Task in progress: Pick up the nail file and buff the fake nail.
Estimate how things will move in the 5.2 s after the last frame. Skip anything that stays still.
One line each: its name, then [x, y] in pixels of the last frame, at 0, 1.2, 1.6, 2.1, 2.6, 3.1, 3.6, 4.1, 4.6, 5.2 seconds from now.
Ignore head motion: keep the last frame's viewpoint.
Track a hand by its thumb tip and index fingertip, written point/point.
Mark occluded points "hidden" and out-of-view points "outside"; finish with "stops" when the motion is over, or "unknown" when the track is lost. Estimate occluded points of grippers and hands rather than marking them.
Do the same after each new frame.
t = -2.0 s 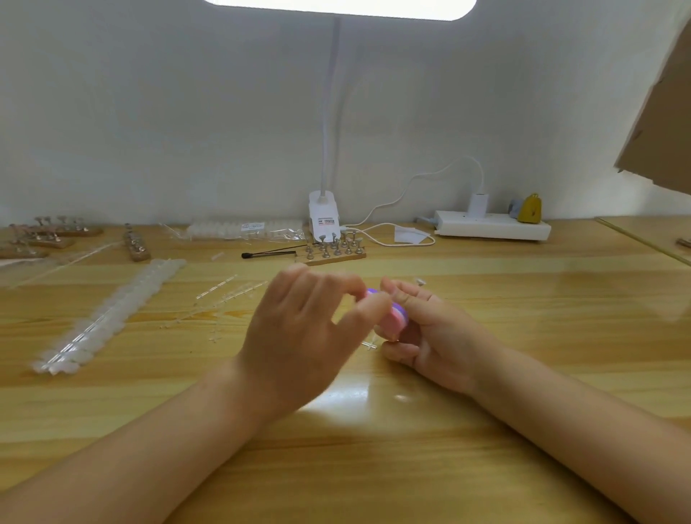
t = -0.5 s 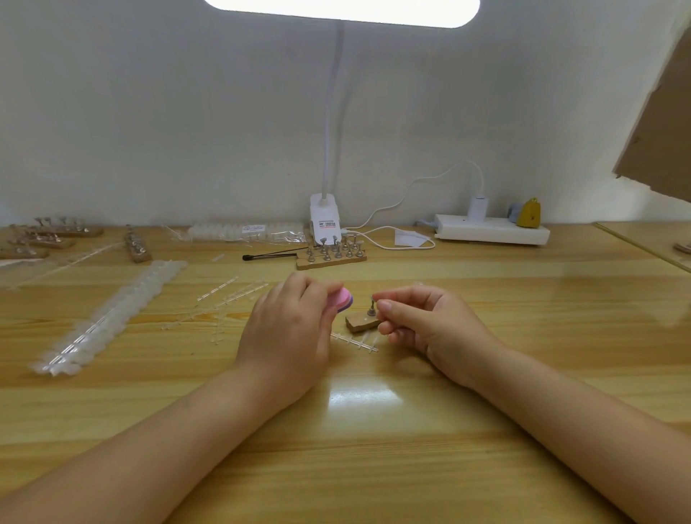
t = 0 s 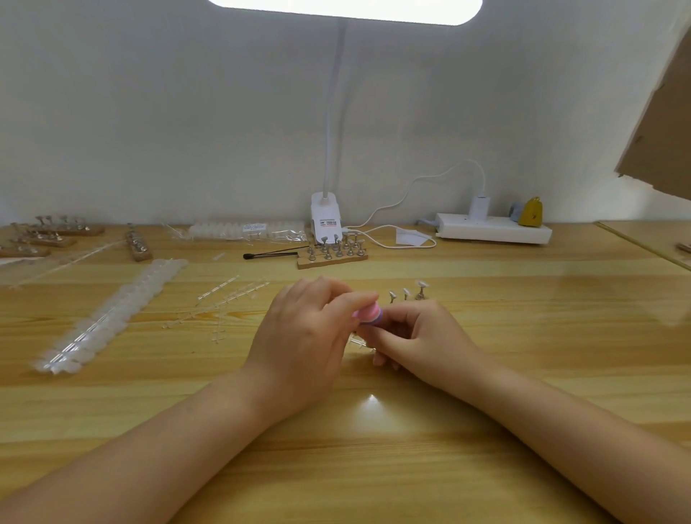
pink and purple nail buffer: [368, 313] [355, 293] [374, 301] [347, 298] [384, 312] [344, 292] [393, 317] [355, 295] stops
left hand: [351, 309]/[367, 293] [347, 296]/[360, 274] [358, 299]/[375, 278] [344, 297]/[354, 280] [368, 307]/[383, 286] [333, 295]/[349, 275] [378, 310]/[391, 294] [345, 294]/[357, 272] [346, 290]/[356, 274] [355, 291]/[357, 277]
right hand: [360, 329]/[356, 335] [376, 303]/[369, 318] [375, 304]/[366, 318] [375, 304]/[367, 319] [376, 307]/[368, 320] [377, 299]/[374, 316] [369, 308]/[371, 323] [376, 304]/[372, 321] [377, 306]/[367, 316] [375, 301]/[364, 308]

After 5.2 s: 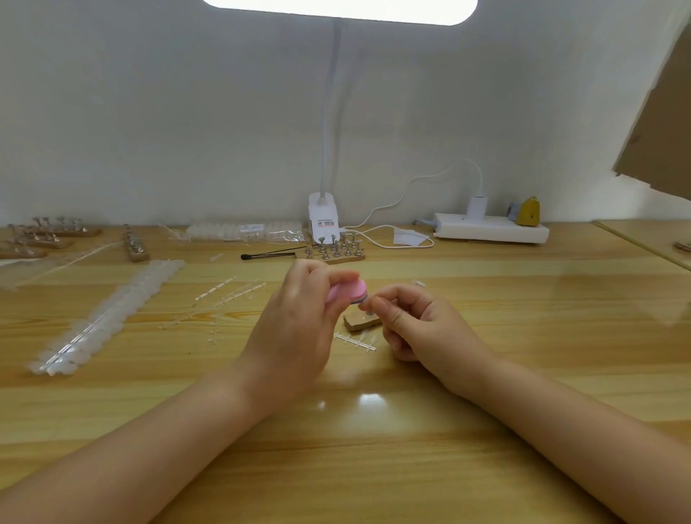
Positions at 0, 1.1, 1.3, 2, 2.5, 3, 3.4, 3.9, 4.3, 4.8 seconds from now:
pink and purple nail buffer: [348, 291] [375, 304] [348, 288] [367, 299] [357, 298] [372, 300] [356, 306] [347, 292] [360, 290] [352, 295]
translucent fake nail: [364, 304] [371, 308] [372, 309] [376, 313] [377, 307] [373, 308] [370, 308] [367, 309] [368, 307] [373, 309]
left hand: [351, 291]/[353, 277] [369, 301]/[369, 288] [349, 286]/[351, 270] [365, 295]/[368, 276] [354, 297]/[363, 280] [360, 298]/[375, 278] [349, 302]/[361, 290] [345, 289]/[352, 278] [356, 288]/[360, 278] [349, 301]/[355, 277]
right hand: [371, 301]/[360, 309] [371, 306]/[369, 322] [370, 311]/[376, 326] [378, 313]/[379, 329] [381, 309]/[382, 325] [372, 311]/[362, 322] [372, 310]/[363, 321] [371, 305]/[364, 316] [373, 304]/[365, 314] [377, 312]/[378, 328]

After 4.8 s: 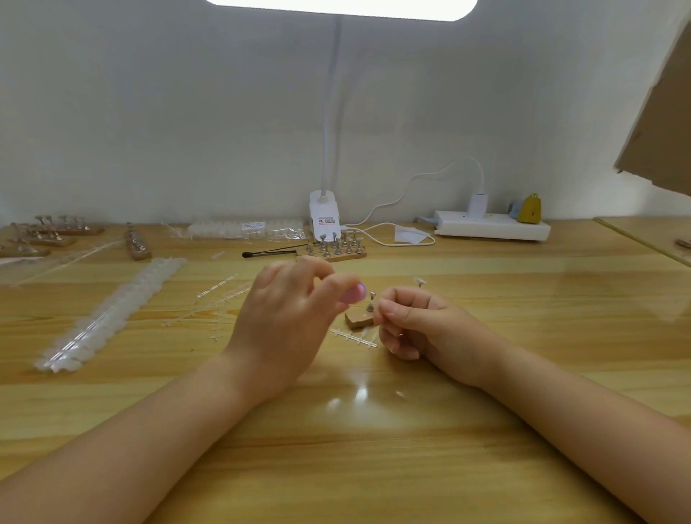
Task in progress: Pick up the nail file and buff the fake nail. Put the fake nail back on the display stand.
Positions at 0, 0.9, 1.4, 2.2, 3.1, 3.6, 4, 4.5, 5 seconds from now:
translucent fake nail: [374, 306] [365, 301] [368, 307] [358, 299] [355, 299] [354, 299] [360, 304] stops
metal nail holder peg: hidden hidden [390, 293] hidden [389, 292] [371, 301] [366, 310] stops
left hand: [350, 298]/[356, 274] [354, 295]/[343, 272] [367, 312]/[369, 292] [357, 307]/[356, 293] [363, 315]/[365, 303] [356, 304]/[354, 293] [362, 309]/[362, 299] stops
right hand: [378, 308]/[379, 324] [369, 302]/[355, 307] [365, 308]/[363, 329] [385, 281]/[372, 307] [387, 293]/[394, 311] [371, 310]/[366, 309] [364, 315]/[357, 315] stops

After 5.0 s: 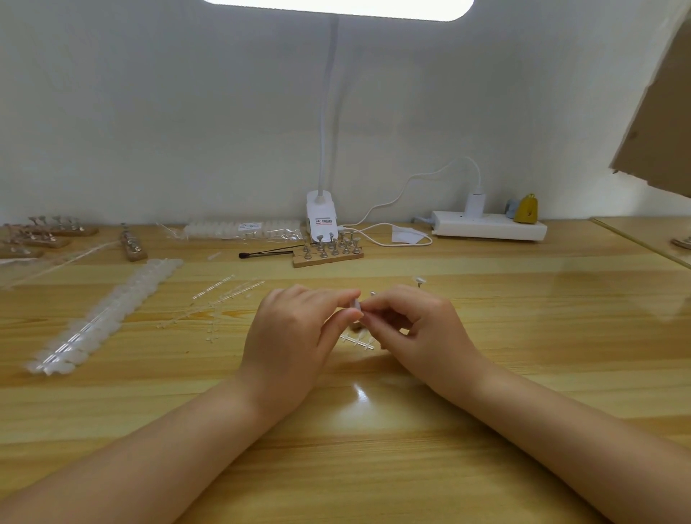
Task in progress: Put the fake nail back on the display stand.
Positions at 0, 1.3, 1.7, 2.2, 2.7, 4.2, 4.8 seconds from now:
translucent fake nail: [356, 304] [364, 310] [362, 315] [394, 286] stops
metal nail holder peg: [362, 310] hidden hidden [394, 294] [390, 300] [391, 293] [391, 293]
thin clear plastic nail sprue: [356, 342] [356, 342] [356, 342] [356, 342] [360, 343] [351, 324] [295, 298]
left hand: [357, 309]/[360, 296] [368, 321]/[367, 309] [366, 332]/[362, 320] [357, 323]/[356, 285] [356, 326]/[360, 315] [361, 331]/[360, 310] [326, 285]/[315, 287]
right hand: [361, 314]/[353, 313] [361, 318]/[355, 305] [363, 322]/[359, 312] [390, 296]/[394, 300] [392, 299]/[395, 311] [360, 319]/[367, 338] [359, 309]/[363, 327]

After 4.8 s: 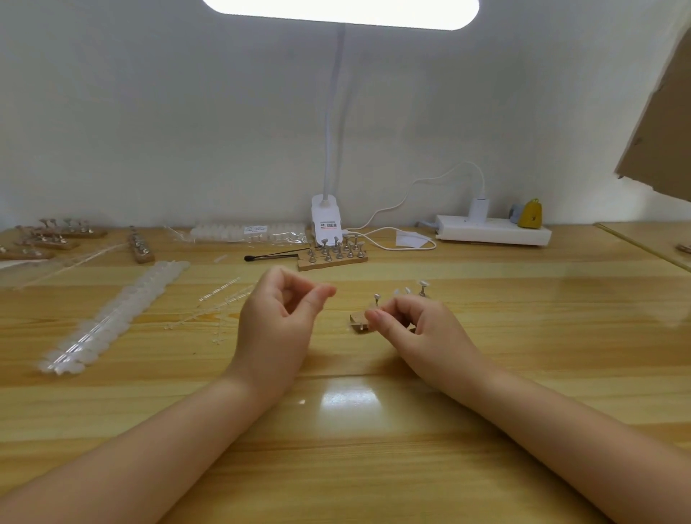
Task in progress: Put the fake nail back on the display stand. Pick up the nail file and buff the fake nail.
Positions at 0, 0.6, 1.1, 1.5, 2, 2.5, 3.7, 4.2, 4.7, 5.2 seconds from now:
pink and purple nail buffer: [288, 311] [288, 311] [292, 310] [295, 310] [298, 309] [375, 304] [354, 309] [369, 305] [364, 291] [355, 299]
clear fake nail tip: [367, 314] [365, 313] [364, 312] [359, 318] [374, 302] hidden [379, 296] stops
thin clear plastic nail sprue: [303, 302] [262, 282] [224, 291] stops
left hand: [332, 289]/[320, 291] [259, 275]/[252, 278] [360, 321]/[374, 304] [367, 323]/[369, 305] [310, 296]/[296, 299] [373, 308]/[366, 289] [352, 306]/[363, 287] [365, 312]/[371, 290] [356, 302]/[368, 275] [350, 308]/[362, 286]
right hand: [364, 313]/[367, 331] [384, 288]/[386, 336] [366, 315]/[359, 316] [362, 319]/[358, 322] [377, 301]/[368, 304] [377, 302]/[375, 312] [380, 298]/[382, 305] stops

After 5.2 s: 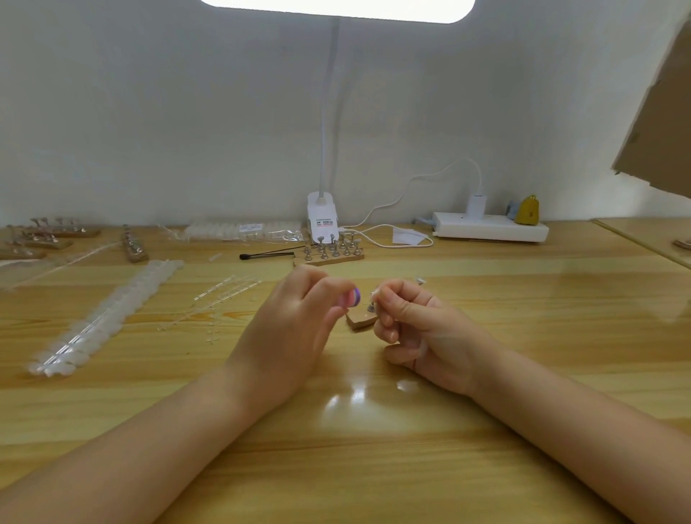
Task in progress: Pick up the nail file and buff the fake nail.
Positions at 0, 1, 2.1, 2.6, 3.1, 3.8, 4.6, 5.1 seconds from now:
pink and purple nail buffer: [350, 297] [353, 297] [375, 316] [345, 301] [361, 308] [357, 311] [365, 304] [378, 305]
left hand: [345, 306]/[357, 283] [349, 301]/[354, 284] [373, 318]/[359, 312] [345, 304]/[331, 299] [354, 313]/[347, 311] [352, 314]/[359, 291] [358, 311]/[369, 284] [364, 305]/[369, 292]
right hand: [377, 295]/[375, 300] [375, 298]/[376, 307] [370, 303]/[369, 309] [365, 305]/[369, 314] [375, 302]/[371, 307] stops

